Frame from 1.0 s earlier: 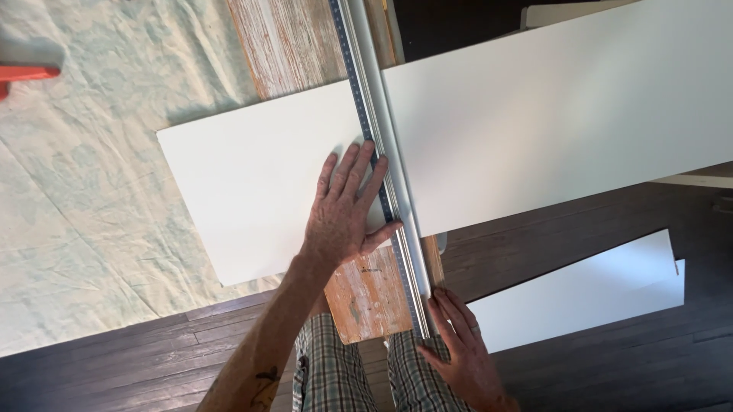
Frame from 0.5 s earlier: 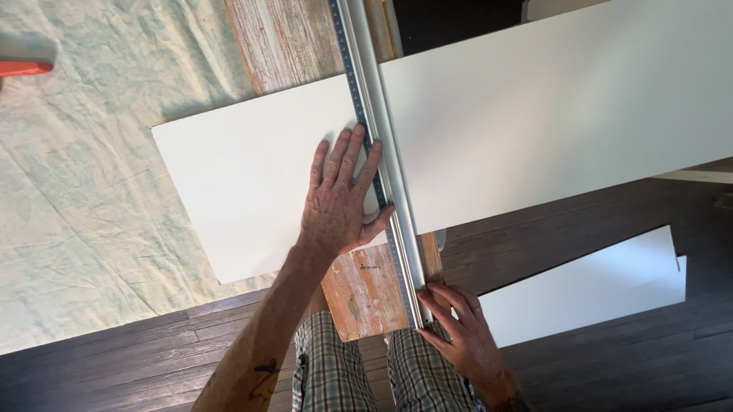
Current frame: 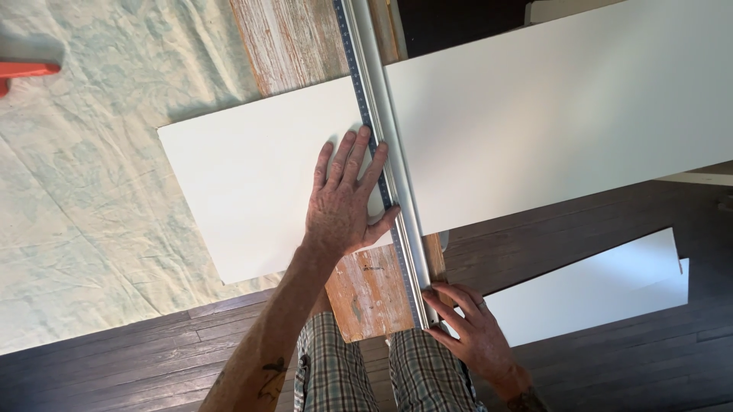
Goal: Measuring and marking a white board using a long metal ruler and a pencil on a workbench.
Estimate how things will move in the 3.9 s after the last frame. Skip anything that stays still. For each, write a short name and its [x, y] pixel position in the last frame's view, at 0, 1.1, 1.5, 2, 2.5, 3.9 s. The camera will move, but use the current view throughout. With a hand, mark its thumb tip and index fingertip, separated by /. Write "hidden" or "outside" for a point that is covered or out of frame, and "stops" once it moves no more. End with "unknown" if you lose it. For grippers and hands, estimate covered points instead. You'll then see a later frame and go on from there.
long metal ruler: [385, 156] [385, 154] [386, 155] [386, 155] [384, 153] outside
left hand: [400, 207]/[385, 145] [400, 209]/[385, 146] [400, 209]/[385, 145] [400, 209]/[385, 146] [401, 208]/[384, 146] [406, 183]/[405, 144]
right hand: [425, 329]/[423, 292] [428, 331]/[424, 295] [429, 332]/[426, 296] [428, 331]/[426, 295] [428, 330]/[425, 297] [107, 134]/[83, 102]

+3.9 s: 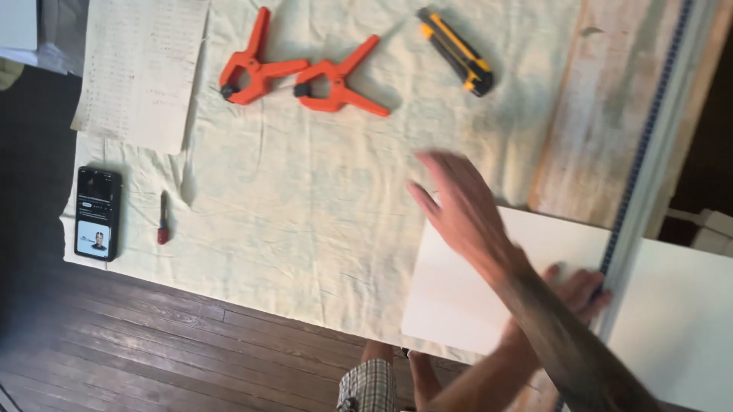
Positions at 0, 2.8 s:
long metal ruler: [648, 172] [597, 300]
orange spring clamp: [337, 84] outside
left hand: [590, 325]/[608, 295] [584, 368]/[592, 290]
right hand: [416, 187]/[420, 160] outside

